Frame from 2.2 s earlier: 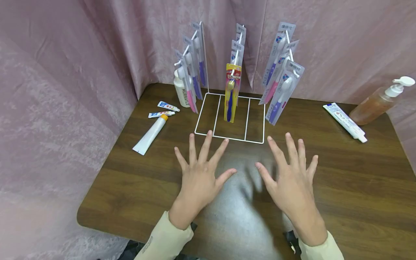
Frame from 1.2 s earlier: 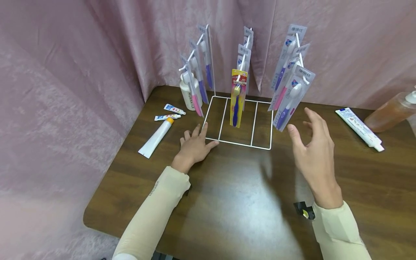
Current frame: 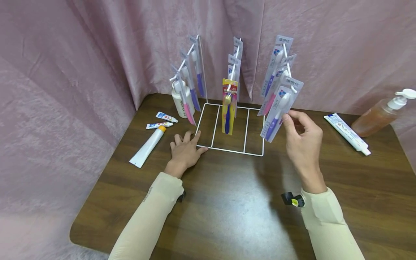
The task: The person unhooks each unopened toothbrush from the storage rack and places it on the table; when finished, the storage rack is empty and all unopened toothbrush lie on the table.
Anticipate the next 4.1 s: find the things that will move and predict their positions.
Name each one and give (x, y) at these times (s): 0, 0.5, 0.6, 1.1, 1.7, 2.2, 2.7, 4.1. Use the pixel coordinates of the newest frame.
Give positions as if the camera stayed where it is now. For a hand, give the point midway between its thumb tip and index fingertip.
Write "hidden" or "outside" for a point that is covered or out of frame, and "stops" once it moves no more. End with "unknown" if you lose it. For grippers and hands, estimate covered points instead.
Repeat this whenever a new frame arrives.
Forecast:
packaged purple toothbrush: (281, 109) (293, 111) (300, 112) (294, 131) (284, 142) (280, 142) stops
right hand: (282, 114) (293, 115) (299, 116) (296, 128) (286, 134) (281, 135) (280, 137) (283, 118)

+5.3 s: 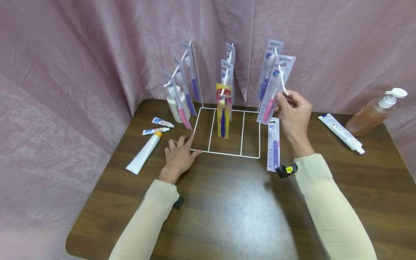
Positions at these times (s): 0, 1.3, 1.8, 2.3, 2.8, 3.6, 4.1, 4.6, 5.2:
packaged pink toothbrush: (276, 90) (290, 141) (288, 146) (288, 146) (288, 146) (287, 147) (289, 149) stops
right hand: (274, 94) (290, 133) (289, 137) (287, 138) (287, 139) (288, 140) (282, 111) (268, 81) (266, 78)

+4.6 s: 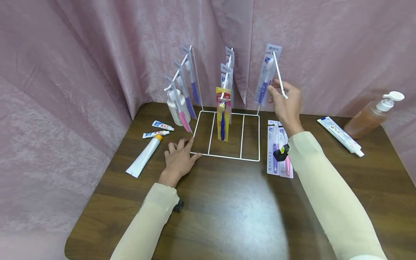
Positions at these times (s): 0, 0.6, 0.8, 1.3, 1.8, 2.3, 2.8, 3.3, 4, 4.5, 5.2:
packaged purple toothbrush: (268, 75) (267, 75) (269, 77) (287, 90) (299, 131) (302, 147) (300, 150) (300, 151) (301, 153) (315, 154) (315, 154)
right hand: (267, 84) (265, 81) (268, 82) (287, 91) (301, 123) (303, 139) (300, 144) (300, 145) (299, 145) (283, 127) (222, 119)

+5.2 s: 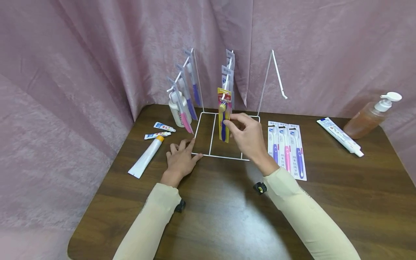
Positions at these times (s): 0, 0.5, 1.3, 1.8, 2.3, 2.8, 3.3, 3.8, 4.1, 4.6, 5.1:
blue toothbrush in yellow package: (224, 115) (228, 116) (267, 132) (309, 142) (313, 149) (315, 152) (316, 154) (312, 154) stops
packaged pink toothbrush: (227, 80) (227, 80) (227, 80) (227, 80) (227, 80) (227, 80) (227, 80) (227, 80) (227, 80) (227, 80) (228, 96)
right hand: (223, 120) (227, 119) (265, 131) (306, 134) (308, 142) (309, 145) (308, 146) (310, 143) (295, 129) (235, 106) (223, 105)

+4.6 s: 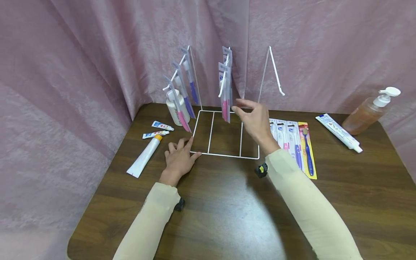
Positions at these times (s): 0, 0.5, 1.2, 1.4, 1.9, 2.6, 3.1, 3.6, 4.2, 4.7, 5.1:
packaged pink toothbrush: (225, 93) (225, 94) (243, 112) (253, 134) (266, 183) (273, 207) (274, 213) stops
right hand: (233, 104) (221, 102) (242, 120) (252, 139) (265, 184) (273, 208) (276, 213) (277, 214) (279, 198) (242, 115) (228, 78)

